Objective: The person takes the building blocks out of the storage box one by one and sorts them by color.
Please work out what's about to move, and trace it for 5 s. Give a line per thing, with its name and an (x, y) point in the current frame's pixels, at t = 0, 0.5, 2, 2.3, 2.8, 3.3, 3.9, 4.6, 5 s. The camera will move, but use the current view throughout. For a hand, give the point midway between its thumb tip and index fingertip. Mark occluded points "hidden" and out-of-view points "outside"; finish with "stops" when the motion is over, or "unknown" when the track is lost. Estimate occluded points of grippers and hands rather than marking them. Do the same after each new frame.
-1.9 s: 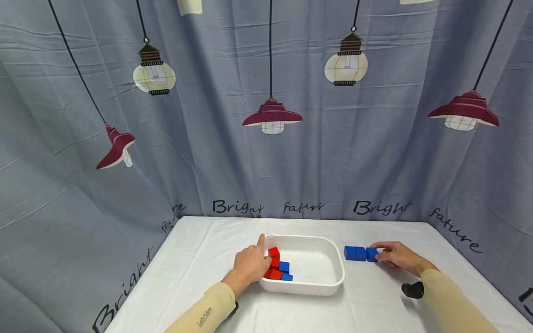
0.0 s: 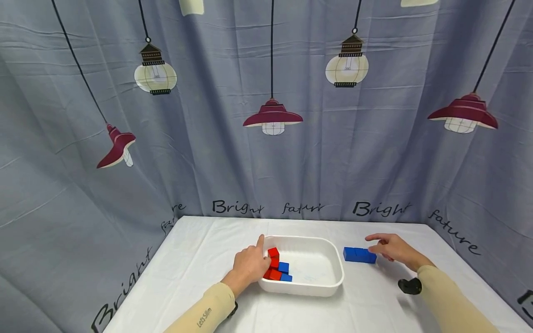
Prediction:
right hand: (374, 245) (358, 237) (312, 245) (304, 248) (295, 254) (292, 259) (290, 264) (292, 269) (293, 269)

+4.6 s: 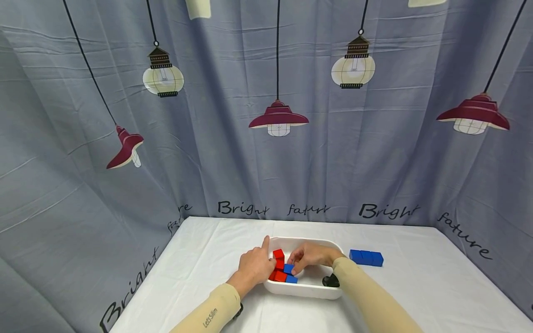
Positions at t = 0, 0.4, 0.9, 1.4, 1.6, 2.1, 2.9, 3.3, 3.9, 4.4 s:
blue cube block: (288, 269) (289, 269) (291, 267) (294, 263) (298, 260) (314, 245) (345, 241) (359, 242) (378, 247) (391, 250)
right hand: (297, 271) (299, 271) (300, 267) (302, 261) (305, 258) (321, 244) (353, 239) (367, 240) (386, 242) (401, 247)

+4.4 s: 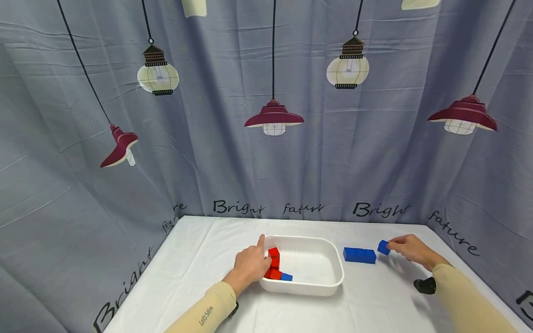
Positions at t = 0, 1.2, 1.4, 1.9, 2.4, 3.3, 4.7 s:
right hand: (394, 245) (391, 255) (390, 255) (389, 254) (389, 251) (364, 241) (307, 254)

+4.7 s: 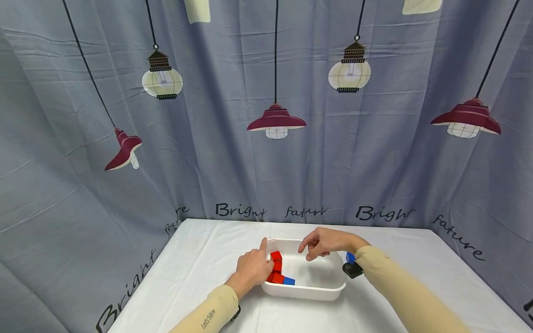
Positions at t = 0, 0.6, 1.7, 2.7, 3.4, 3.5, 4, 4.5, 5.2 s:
blue cube block: (289, 281) (289, 281) (288, 281) (294, 276) (294, 275) (294, 275) (301, 268) (316, 253) (347, 242)
right hand: (309, 257) (297, 268) (297, 282) (302, 275) (304, 275) (303, 274) (308, 266) (324, 252) (355, 240)

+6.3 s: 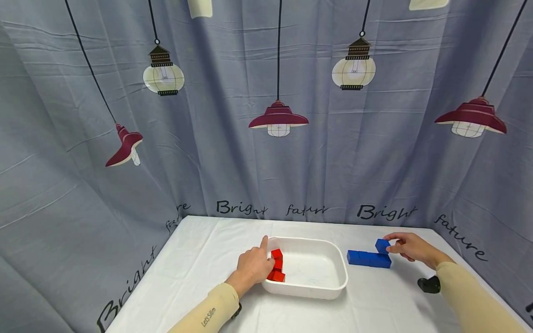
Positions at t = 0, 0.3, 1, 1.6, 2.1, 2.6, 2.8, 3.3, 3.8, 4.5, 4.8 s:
blue cube block: (383, 246) (391, 248) (398, 260) stops
right hand: (391, 245) (400, 247) (406, 258) (401, 260) (403, 261) (393, 248) (383, 243) (355, 237) (328, 236) (300, 244) (294, 247)

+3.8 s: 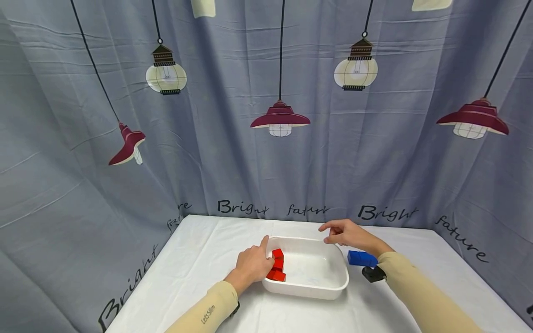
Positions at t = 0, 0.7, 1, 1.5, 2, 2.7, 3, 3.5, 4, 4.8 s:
red cube block: (278, 254) (278, 254) (278, 254) (278, 254) (278, 254) (278, 255) (280, 256) (286, 259) stops
right hand: (329, 236) (301, 244) (295, 247) (289, 252) (287, 255) (287, 255) (289, 256) (295, 259) (294, 258) (297, 262)

